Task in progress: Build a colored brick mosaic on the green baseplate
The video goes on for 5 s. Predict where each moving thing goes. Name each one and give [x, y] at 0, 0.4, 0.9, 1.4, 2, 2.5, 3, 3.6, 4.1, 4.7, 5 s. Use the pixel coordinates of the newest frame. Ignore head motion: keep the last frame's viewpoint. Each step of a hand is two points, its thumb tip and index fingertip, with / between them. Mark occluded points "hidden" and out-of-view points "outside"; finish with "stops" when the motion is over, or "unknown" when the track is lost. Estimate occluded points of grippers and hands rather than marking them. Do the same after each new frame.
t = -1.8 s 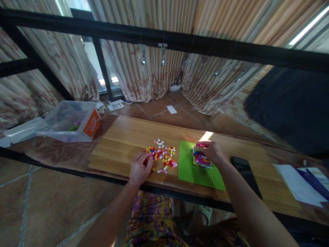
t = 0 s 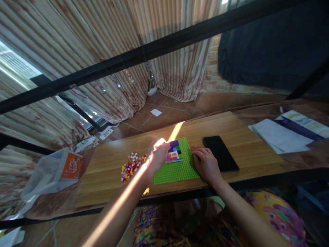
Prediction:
left hand: [170, 148]/[169, 152] [169, 147]/[168, 150] [169, 148]/[170, 146] [168, 147]/[169, 145] [169, 152]/[172, 146] [157, 156]/[159, 145] [121, 174]/[124, 172] [131, 167]/[134, 165] [164, 149]/[167, 149] [168, 147]/[171, 142] [167, 146]/[170, 137]

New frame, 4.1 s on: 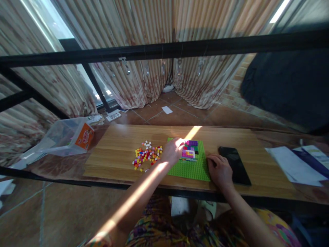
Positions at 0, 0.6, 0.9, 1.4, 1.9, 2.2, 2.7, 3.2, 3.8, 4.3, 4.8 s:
left hand: [183, 145]/[185, 146] [186, 144]/[190, 140] [185, 143]/[191, 135] [184, 145]/[190, 135] [187, 147]/[191, 140] [182, 151]/[187, 141] [136, 159]/[140, 156] [137, 157]/[140, 156] [139, 157]/[141, 157] [141, 156]/[143, 155] [139, 149]/[142, 151]

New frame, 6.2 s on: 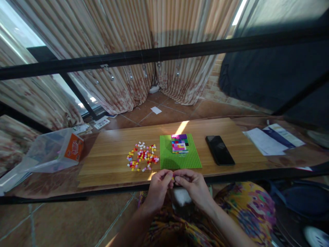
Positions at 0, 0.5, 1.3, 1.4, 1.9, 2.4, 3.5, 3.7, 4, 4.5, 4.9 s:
small purple brick: [173, 175] [189, 143] [182, 141] [182, 141] [182, 141] [181, 140] hidden hidden hidden hidden hidden
small pink brick: hidden hidden hidden hidden hidden hidden hidden [160, 171] [169, 166] [179, 142] [174, 139]
left hand: [174, 172]/[175, 177] [165, 168]/[165, 173] [164, 167]/[164, 173] [164, 167]/[164, 173] [165, 169]/[165, 174] [166, 169]/[166, 174] [159, 166]/[161, 168] [160, 169]/[161, 173] [144, 167]/[146, 167] [140, 164]/[139, 158] [135, 163]/[131, 157]
right hand: [174, 178]/[174, 175] [190, 145]/[189, 144] [183, 140]/[183, 139] [183, 140]/[183, 139] [182, 140]/[183, 139] [181, 139]/[182, 139] [161, 171]/[156, 169] [162, 172]/[159, 172] [168, 168]/[169, 167] [180, 144]/[179, 144] [175, 138]/[175, 139]

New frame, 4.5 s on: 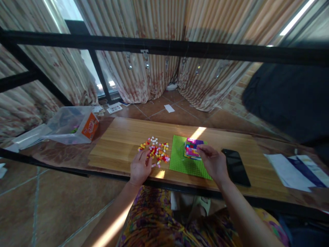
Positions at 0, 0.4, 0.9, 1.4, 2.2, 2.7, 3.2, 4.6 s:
small pink brick: [198, 147] [190, 143] [190, 144] [190, 144] hidden hidden hidden hidden
left hand: [151, 158]/[151, 152] [146, 155]/[144, 149] [145, 155]/[144, 149] [145, 156]/[144, 150] [136, 158]/[140, 150] [145, 160]/[147, 152] [143, 158]/[145, 153] [144, 157]/[146, 152]
right hand: [198, 150]/[196, 149] [193, 141]/[191, 142] [192, 143]/[191, 143] [191, 142]/[191, 143] [150, 157]/[147, 157] [149, 154]/[147, 154] [173, 142]/[172, 142] [188, 141]/[189, 142]

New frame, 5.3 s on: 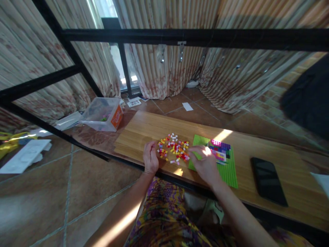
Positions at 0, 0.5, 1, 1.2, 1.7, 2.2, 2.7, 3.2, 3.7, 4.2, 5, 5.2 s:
left hand: [153, 148]/[156, 143] [153, 148]/[156, 143] [160, 152]/[165, 145] [162, 154]/[165, 143] [166, 144]/[164, 137] [162, 132]/[165, 128] [175, 136]/[179, 136] [167, 133]/[169, 130] [174, 137]/[176, 132] [164, 137]/[166, 132] [172, 166]/[173, 161] [176, 163]/[176, 160]
right hand: [191, 153]/[188, 152] [165, 169]/[161, 170] [176, 158]/[172, 154] [183, 158]/[184, 148] [180, 142]/[181, 135] [187, 142]/[187, 137] [178, 139]/[175, 135] [184, 137]/[179, 133] [181, 141]/[174, 138] [191, 152]/[185, 147] [220, 203]/[211, 197] [232, 205]/[223, 198]

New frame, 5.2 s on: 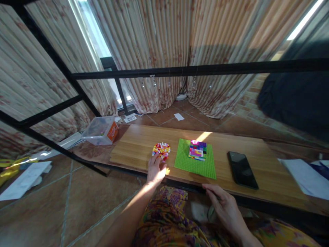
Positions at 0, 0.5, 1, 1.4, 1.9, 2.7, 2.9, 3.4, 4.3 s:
small red brick: hidden hidden hidden [156, 158] [185, 145] [191, 142] [191, 142] [191, 142] hidden
left hand: [164, 165]/[164, 162] [163, 162]/[164, 159] [161, 160]/[162, 160] [157, 156]/[156, 156] [186, 146]/[186, 146] [192, 143]/[192, 143] [193, 143]/[192, 143] [192, 142]/[191, 142] [187, 141]/[187, 141]
right hand: [208, 192]/[202, 188] [227, 194]/[220, 190] [226, 199]/[221, 193] [227, 164]/[223, 161] [235, 146]/[232, 145] [228, 149]/[223, 148] [227, 149]/[223, 148] [227, 150]/[222, 148] [225, 152]/[220, 150]

